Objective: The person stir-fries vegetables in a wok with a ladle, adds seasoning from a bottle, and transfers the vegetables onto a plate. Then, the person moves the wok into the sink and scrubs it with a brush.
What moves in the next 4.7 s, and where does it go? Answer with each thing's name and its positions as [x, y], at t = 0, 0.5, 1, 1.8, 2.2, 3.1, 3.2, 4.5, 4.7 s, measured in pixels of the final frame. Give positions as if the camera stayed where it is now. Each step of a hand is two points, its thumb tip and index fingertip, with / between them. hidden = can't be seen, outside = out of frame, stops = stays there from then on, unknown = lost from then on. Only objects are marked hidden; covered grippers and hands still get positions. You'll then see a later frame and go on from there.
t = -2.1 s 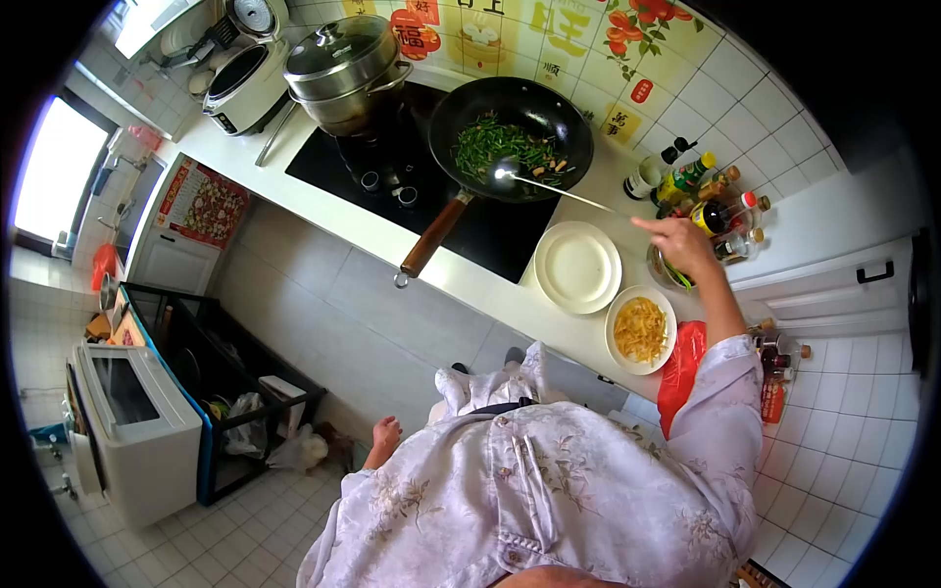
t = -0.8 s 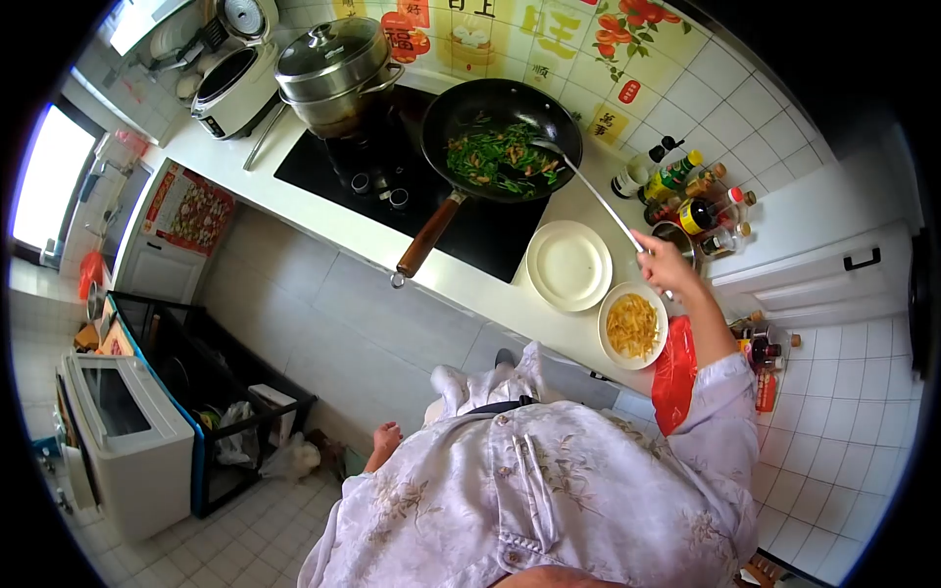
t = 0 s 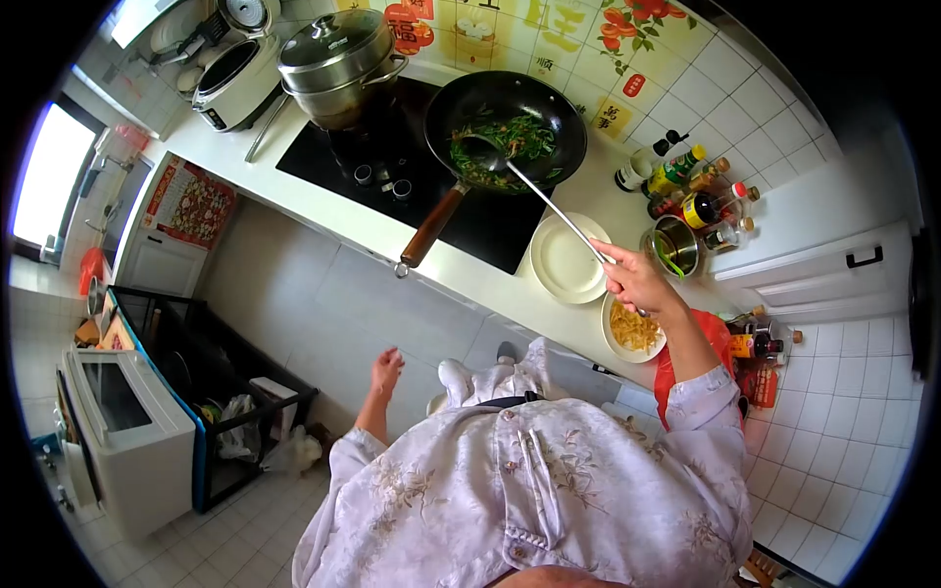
long steel ladle: [553, 209] [572, 181] [557, 176] [555, 162] [531, 192] [625, 165] [622, 177] [535, 156] [571, 142]
left hand: [399, 353]/[397, 346] [398, 231]/[390, 224] [408, 198]/[385, 193] [406, 199]/[408, 180] [388, 225]/[377, 199] [388, 406]/[379, 394] [390, 407]/[380, 396] [401, 398]/[391, 390] [398, 411]/[388, 402]
right hand: [604, 266]/[590, 243] [598, 229]/[593, 207] [585, 232]/[578, 211] [578, 215]/[571, 193] [591, 249]/[574, 223] [695, 204]/[676, 182] [699, 206]/[679, 185] [607, 189]/[589, 173] [625, 183]/[611, 163]

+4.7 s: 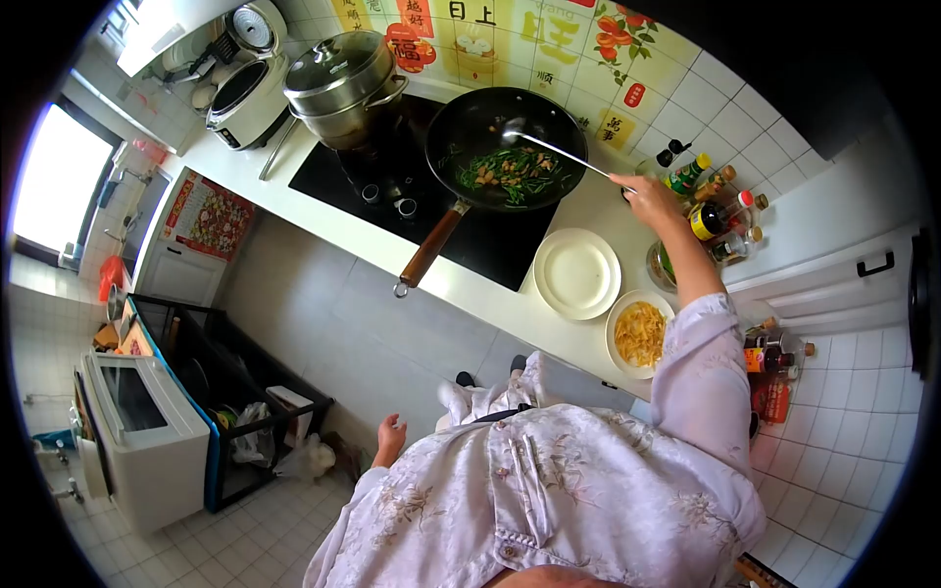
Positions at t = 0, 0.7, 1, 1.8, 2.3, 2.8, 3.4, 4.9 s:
long steel ladle: [569, 157] [546, 222] [565, 189] [560, 211] stops
dark soy sauce bottle with yellow and red label: [709, 219] [709, 219] [709, 219] [709, 219] [712, 220] [722, 218] [751, 207] [438, 202]
red bottle cap: [745, 198] [745, 198] [745, 198] [745, 198] [747, 197] [766, 191] [819, 170] [465, 128]
left hand: [406, 422]/[397, 413] [403, 403]/[397, 397] [394, 414]/[388, 407] [388, 408]/[384, 400] [397, 416]/[390, 408] [407, 423]/[401, 416] [398, 372]/[392, 349] [453, 249]/[426, 195]
right hand: [625, 198]/[610, 177] [605, 281]/[595, 257] [597, 250]/[592, 226] [724, 258]/[720, 254] [731, 191]/[740, 196] [752, 185]/[762, 191] [797, 158]/[809, 165] [462, 133]/[460, 110]

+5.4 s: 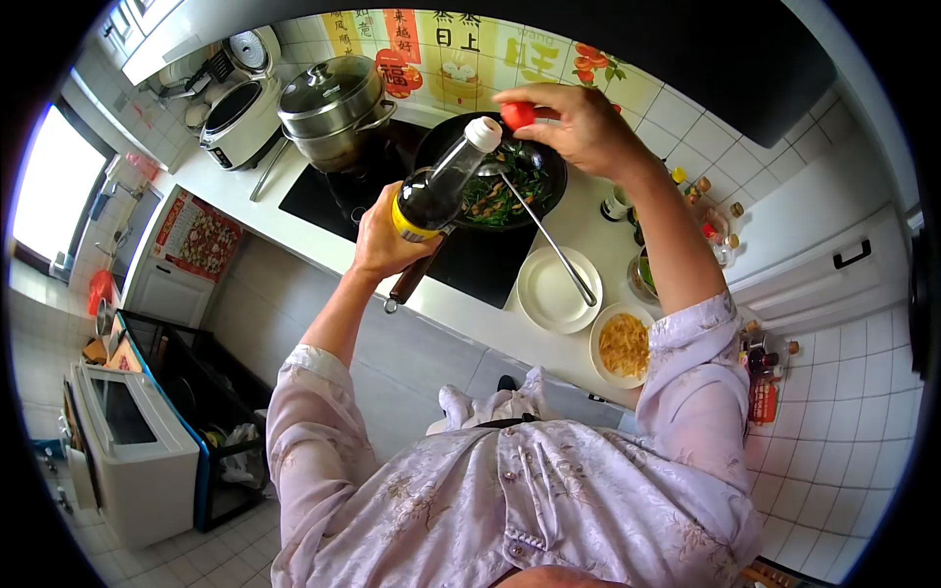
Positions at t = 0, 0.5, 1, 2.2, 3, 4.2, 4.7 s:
dark soy sauce bottle with yellow and red label: [429, 200] [412, 180] [411, 179] [399, 177] [412, 158] [580, 178] [654, 196]
red bottle cap: [516, 113] [560, 264] [554, 262] [582, 252] [564, 145] [681, 143] [743, 165]
left hand: [440, 235]/[415, 186] [409, 212]/[394, 172] [408, 206]/[395, 171] [389, 199]/[383, 168] [418, 190]/[407, 157] [573, 214]/[576, 167] [643, 233]/[648, 185]
right hand: [517, 133]/[499, 99] [545, 274]/[546, 278] [554, 258]/[547, 267] [578, 256]/[574, 255] [557, 158]/[557, 138] [673, 140]/[674, 132] [722, 159]/[728, 154]

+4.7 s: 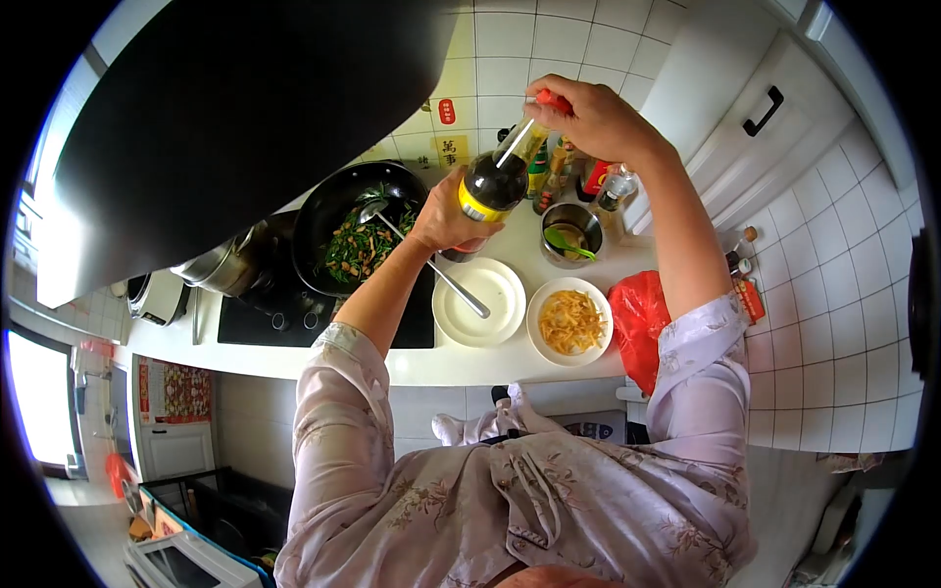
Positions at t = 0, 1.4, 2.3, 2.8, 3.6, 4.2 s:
long steel ladle: [429, 265] [429, 265] [429, 265] [429, 265] [404, 259] [411, 272]
dark soy sauce bottle with yellow and red label: [494, 182] [601, 159] [582, 177] stops
red bottle cap: [551, 100] [619, 101] [595, 136] stops
left hand: [500, 227]/[486, 174] [453, 259]/[432, 194] [335, 391]/[310, 368] [318, 419]/[297, 400] [306, 442]/[293, 425] [311, 468]/[298, 454]
right hand: [530, 106]/[543, 94] [601, 113]/[616, 97] [583, 142]/[596, 130] [576, 153]/[592, 134] [444, 310]/[442, 280] [586, 142]/[594, 127]

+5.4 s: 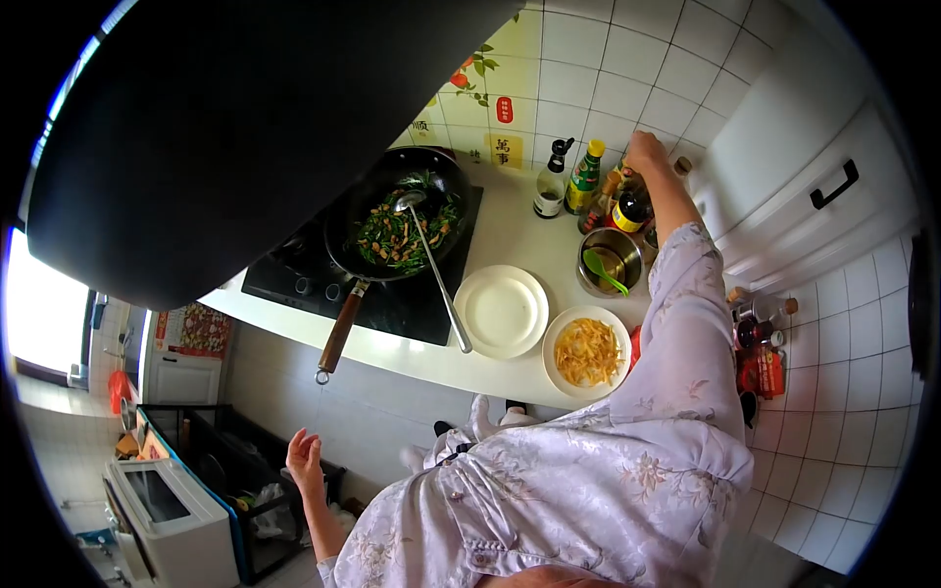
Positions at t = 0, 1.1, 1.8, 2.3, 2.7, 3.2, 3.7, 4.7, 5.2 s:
small steel pot with green spoon: [609, 262] [609, 262] [609, 262] [608, 267] [624, 278] stops
left hand: [317, 441]/[305, 429] [322, 430]/[311, 417] [329, 418]/[320, 403] unknown
right hand: [634, 159]/[636, 149] [636, 148]/[646, 146] [675, 222]/[680, 211] [636, 279]/[637, 281] [650, 299]/[655, 300] [638, 181]/[645, 169] [637, 177]/[649, 170] [632, 145]/[641, 128] [610, 146]/[609, 144]

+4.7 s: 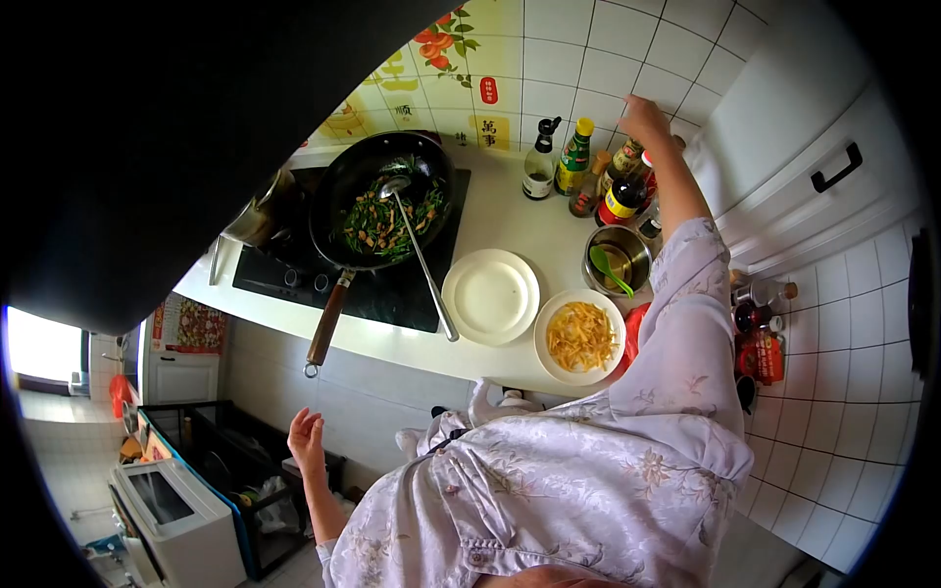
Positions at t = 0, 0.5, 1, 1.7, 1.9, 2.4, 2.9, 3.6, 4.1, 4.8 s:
long steel ladle: [421, 259] [421, 259] [421, 259] [421, 259] [421, 259] [434, 228] [429, 258] [453, 233] [410, 237] [459, 252]
left hand: [319, 421]/[307, 408] [316, 428]/[305, 416] [318, 424]/[307, 410] [314, 429]/[303, 417] [314, 429]/[302, 417] [289, 420]/[280, 407] [288, 425]/[281, 412] [323, 424]/[317, 412] [322, 377]/[328, 339] [352, 332]/[357, 315]
right hand: [623, 123]/[632, 106] [600, 124]/[599, 122] [550, 113]/[549, 104] [565, 130]/[572, 112] [522, 129]/[525, 106] [474, 270]/[462, 243] [480, 291]/[469, 274] [521, 252]/[504, 237] [448, 276]/[439, 258] [531, 296]/[508, 270]

